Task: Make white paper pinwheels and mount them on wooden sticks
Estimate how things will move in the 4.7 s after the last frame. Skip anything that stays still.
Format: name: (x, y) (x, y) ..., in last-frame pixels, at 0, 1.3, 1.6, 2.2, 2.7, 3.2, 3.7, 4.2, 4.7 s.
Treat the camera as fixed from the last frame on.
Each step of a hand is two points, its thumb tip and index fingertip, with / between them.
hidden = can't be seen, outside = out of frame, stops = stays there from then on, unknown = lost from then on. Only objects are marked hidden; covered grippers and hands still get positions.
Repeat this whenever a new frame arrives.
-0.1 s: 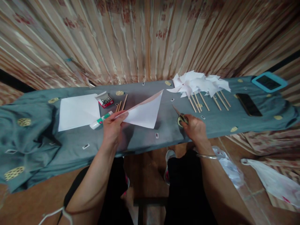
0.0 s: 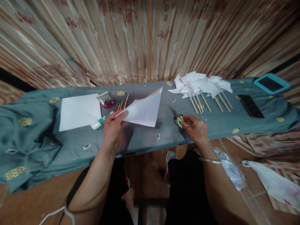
creased white paper square: (144, 110) (138, 99) (138, 99) (139, 100) (138, 100) stops
scissors with pale green handles: (177, 117) (158, 132) (158, 132) stops
right hand: (180, 121)/(181, 118) (158, 139)/(151, 133) (158, 138)/(151, 133) (157, 139)/(151, 133) (156, 141)/(150, 135) stops

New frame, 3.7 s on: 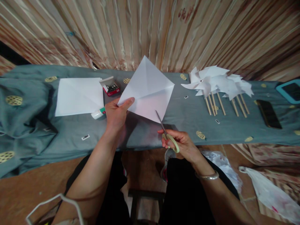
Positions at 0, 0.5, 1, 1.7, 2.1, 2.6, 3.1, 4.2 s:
creased white paper square: (147, 91) (147, 91) (147, 91) (153, 96) (153, 96) (153, 96) (155, 98) (157, 100)
left hand: (134, 98)/(132, 98) (134, 98)/(132, 99) (134, 98)/(132, 99) (140, 102)/(137, 101) (140, 102)/(137, 101) (139, 102)/(137, 101) (142, 104)/(139, 102) (144, 105)/(140, 103)
right hand: (163, 143)/(157, 133) (162, 142)/(158, 133) (162, 142)/(158, 134) (163, 140)/(158, 132) (162, 140)/(158, 132) (162, 139)/(158, 132) (163, 139)/(160, 132) (164, 138)/(162, 128)

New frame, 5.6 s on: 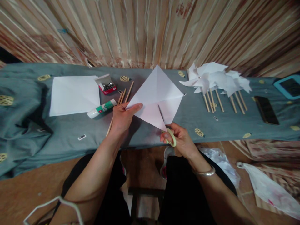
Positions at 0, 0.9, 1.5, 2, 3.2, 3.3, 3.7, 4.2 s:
creased white paper square: (157, 99) (143, 91) (168, 126) (178, 101) (144, 92) (146, 93) (149, 94) (148, 95)
scissors with pale green handles: (167, 128) (171, 139) (206, 115) (195, 116) (168, 134) stops
left hand: (143, 104)/(140, 103) (130, 99)/(127, 98) (155, 123)/(152, 118) (156, 112)/(159, 110) (140, 100)/(136, 96) (143, 101)/(139, 97) (144, 103)/(142, 99) (143, 103)/(141, 100)
right hand: (161, 134)/(159, 127) (181, 157)/(169, 144) (190, 126)/(194, 113) (185, 114)/(189, 106) (165, 142)/(160, 139) stops

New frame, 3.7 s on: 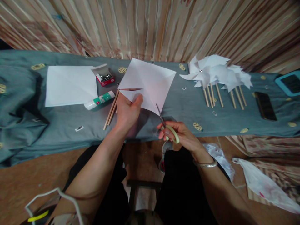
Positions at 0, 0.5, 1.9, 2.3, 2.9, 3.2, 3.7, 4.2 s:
creased white paper square: (148, 86) (147, 86) (144, 89) (146, 90) (149, 91) (149, 90) (153, 92) (152, 92)
left hand: (142, 95)/(140, 90) (142, 95)/(140, 92) (140, 96)/(138, 84) unknown

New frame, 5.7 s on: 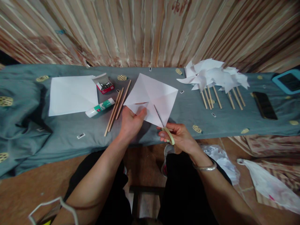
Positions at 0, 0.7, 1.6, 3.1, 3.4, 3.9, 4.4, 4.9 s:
creased white paper square: (152, 100) (152, 100) (152, 101) (174, 103) (164, 102) (137, 89) (141, 88) (142, 88)
scissors with pale green handles: (165, 128) (165, 128) (166, 130) (203, 106) (194, 106) (168, 125) (162, 129) (161, 129)
left hand: (147, 109)/(146, 103) (147, 109)/(147, 104) (148, 110)/(144, 104) (150, 108)/(152, 106) (164, 117)/(161, 117) (139, 102)/(135, 97) (142, 101)/(138, 95) (144, 102)/(139, 93)
right hand: (157, 136)/(157, 131) (158, 135)/(157, 130) (159, 138)/(157, 133) (190, 105)/(192, 104) (180, 105)/(183, 106) (167, 126)/(159, 128) (161, 134)/(154, 136) (160, 134)/(154, 136)

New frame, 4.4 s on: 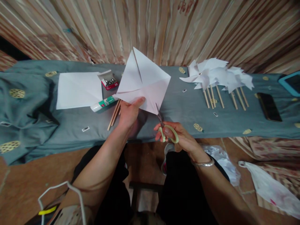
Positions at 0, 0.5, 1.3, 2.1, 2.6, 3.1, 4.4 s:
creased white paper square: (144, 84) (145, 85) (146, 86) (144, 85) (143, 84) (145, 86) (150, 91)
left hand: (145, 97)/(141, 91) (147, 98)/(142, 89) (147, 99)/(142, 91) (147, 99)/(141, 90) (145, 98)/(140, 90) (147, 99)/(142, 93) (152, 103)/(147, 99)
right hand: (162, 128)/(155, 131) (161, 128)/(155, 131) (159, 131)/(156, 131) (158, 131)/(155, 131) (156, 131)/(154, 130) stops

